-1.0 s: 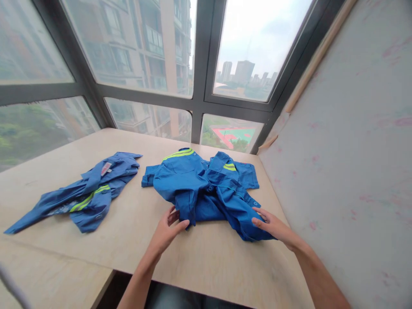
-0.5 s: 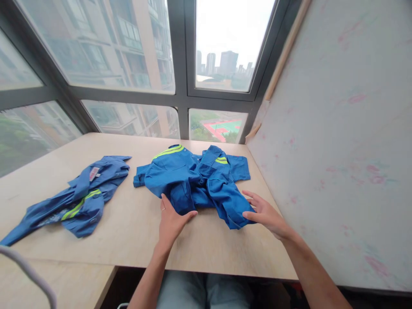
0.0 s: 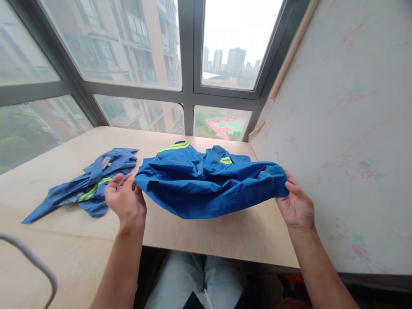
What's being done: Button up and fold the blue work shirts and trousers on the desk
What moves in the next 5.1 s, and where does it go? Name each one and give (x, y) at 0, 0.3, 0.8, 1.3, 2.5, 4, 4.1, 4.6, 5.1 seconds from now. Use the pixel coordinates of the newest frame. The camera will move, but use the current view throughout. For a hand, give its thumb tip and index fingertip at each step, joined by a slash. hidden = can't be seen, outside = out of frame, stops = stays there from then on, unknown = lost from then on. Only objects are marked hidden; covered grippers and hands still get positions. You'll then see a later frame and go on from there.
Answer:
blue short-sleeved work shirt with yellow stripes: (206, 179) (202, 197) (204, 207) (202, 205) (206, 188) (205, 201) (205, 201) (207, 204) (203, 202)
left hand: (136, 178)/(122, 176) (142, 201)/(132, 197) (149, 224)/(149, 217) (180, 214)/(178, 205) (151, 182)/(154, 180) (158, 205)/(160, 202) (156, 198)/(157, 202) (179, 191)/(180, 193) (172, 199)/(165, 190)
right hand: (281, 180)/(277, 167) (258, 202)/(258, 190) (260, 227)/(259, 212) (228, 211)/(227, 199) (234, 188)/(237, 183) (234, 200)/(235, 191) (234, 199)/(235, 191) (233, 200)/(235, 191) (234, 197)/(232, 189)

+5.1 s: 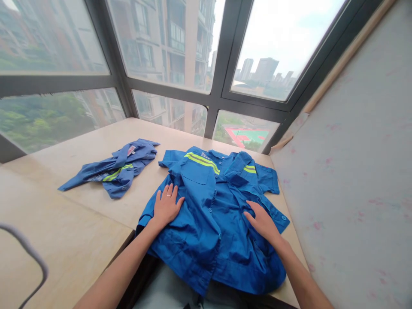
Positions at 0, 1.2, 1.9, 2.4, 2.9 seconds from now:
blue short-sleeved work shirt with yellow stripes: (212, 208) (212, 200) (205, 203) (208, 202) (223, 193)
left hand: (182, 198)/(177, 187) (213, 217)/(214, 201) (199, 237)/(206, 220) (204, 248)/(204, 217) (215, 210)/(214, 199)

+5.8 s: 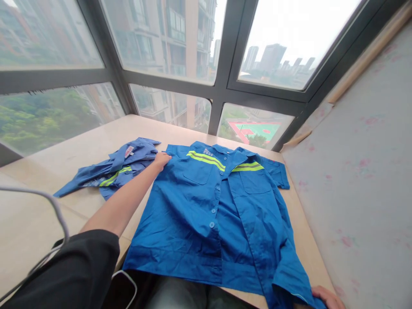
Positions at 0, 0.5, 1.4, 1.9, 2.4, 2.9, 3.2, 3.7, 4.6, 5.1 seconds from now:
blue short-sleeved work shirt with yellow stripes: (219, 206) (214, 203) (215, 205) (214, 205) (214, 203) (211, 204) (211, 203) (211, 205) (214, 202) (218, 201)
left hand: (173, 159)/(171, 158) (176, 163)/(172, 150) (248, 257)/(254, 268) (198, 236)/(202, 240) (239, 218)/(235, 201) (238, 232)/(236, 214) (234, 232)/(236, 216) (235, 231)/(235, 216) (241, 227)/(241, 211) (225, 234)/(230, 226)

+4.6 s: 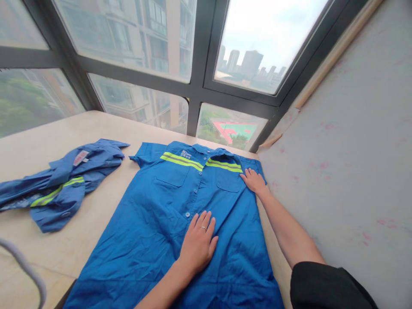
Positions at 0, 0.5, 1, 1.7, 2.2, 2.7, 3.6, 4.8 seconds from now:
blue short-sleeved work shirt with yellow stripes: (191, 210) (191, 213) (191, 213) (188, 219) (190, 217) stops
left hand: (217, 238)/(217, 220) (196, 253)/(202, 242) (163, 302)/(171, 277) outside/(169, 299) outside outside/(193, 301) outside/(180, 307) (181, 307)/(180, 290)
right hand: (242, 175)/(245, 170) (203, 214)/(196, 200) outside/(179, 276) (193, 308)/(187, 305) (211, 297)/(210, 280) (210, 287)/(204, 278) (198, 290)/(194, 295) (208, 285)/(205, 267)

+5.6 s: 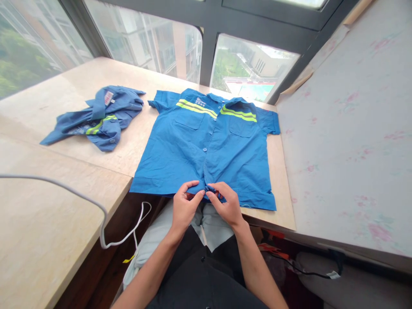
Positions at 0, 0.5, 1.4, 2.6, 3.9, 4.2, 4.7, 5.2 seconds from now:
left hand: (205, 190)/(199, 182) (203, 191)/(198, 183) (203, 191)/(200, 181) (205, 186)/(198, 171) (147, 185)/(141, 180) (172, 167)/(165, 158) (172, 159)/(162, 150) (173, 160)/(159, 150)
right hand: (210, 193)/(206, 186) (209, 189)/(205, 190) (209, 191)/(205, 187) (212, 187)/(211, 185) (238, 185)/(242, 172) (237, 184)/(242, 173) (210, 149)/(203, 137) (211, 137)/(206, 131)

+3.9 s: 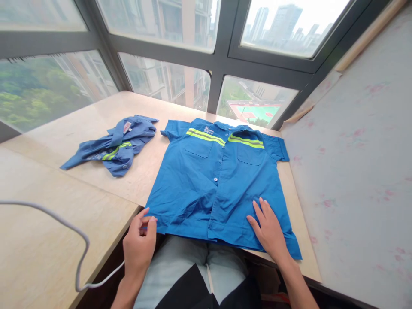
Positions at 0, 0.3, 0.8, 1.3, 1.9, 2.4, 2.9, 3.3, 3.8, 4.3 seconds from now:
blue short-sleeved work shirt with yellow stripes: (217, 178) (217, 178) (217, 178) (216, 171) stops
left hand: (156, 216)/(149, 208) (180, 195)/(174, 185) (181, 186)/(171, 175) (182, 187)/(168, 176) (188, 179)/(178, 172) (218, 180)/(215, 181) (216, 189)/(218, 182) (218, 186)/(219, 183) stops
right hand: (249, 217)/(252, 201) (247, 215)/(252, 202) (219, 176)/(212, 164) (219, 163)/(215, 156) (221, 179)/(207, 173) (228, 191)/(221, 190) (229, 191)/(224, 192) (226, 190)/(222, 185) (220, 188)/(219, 182) (225, 190)/(223, 179)

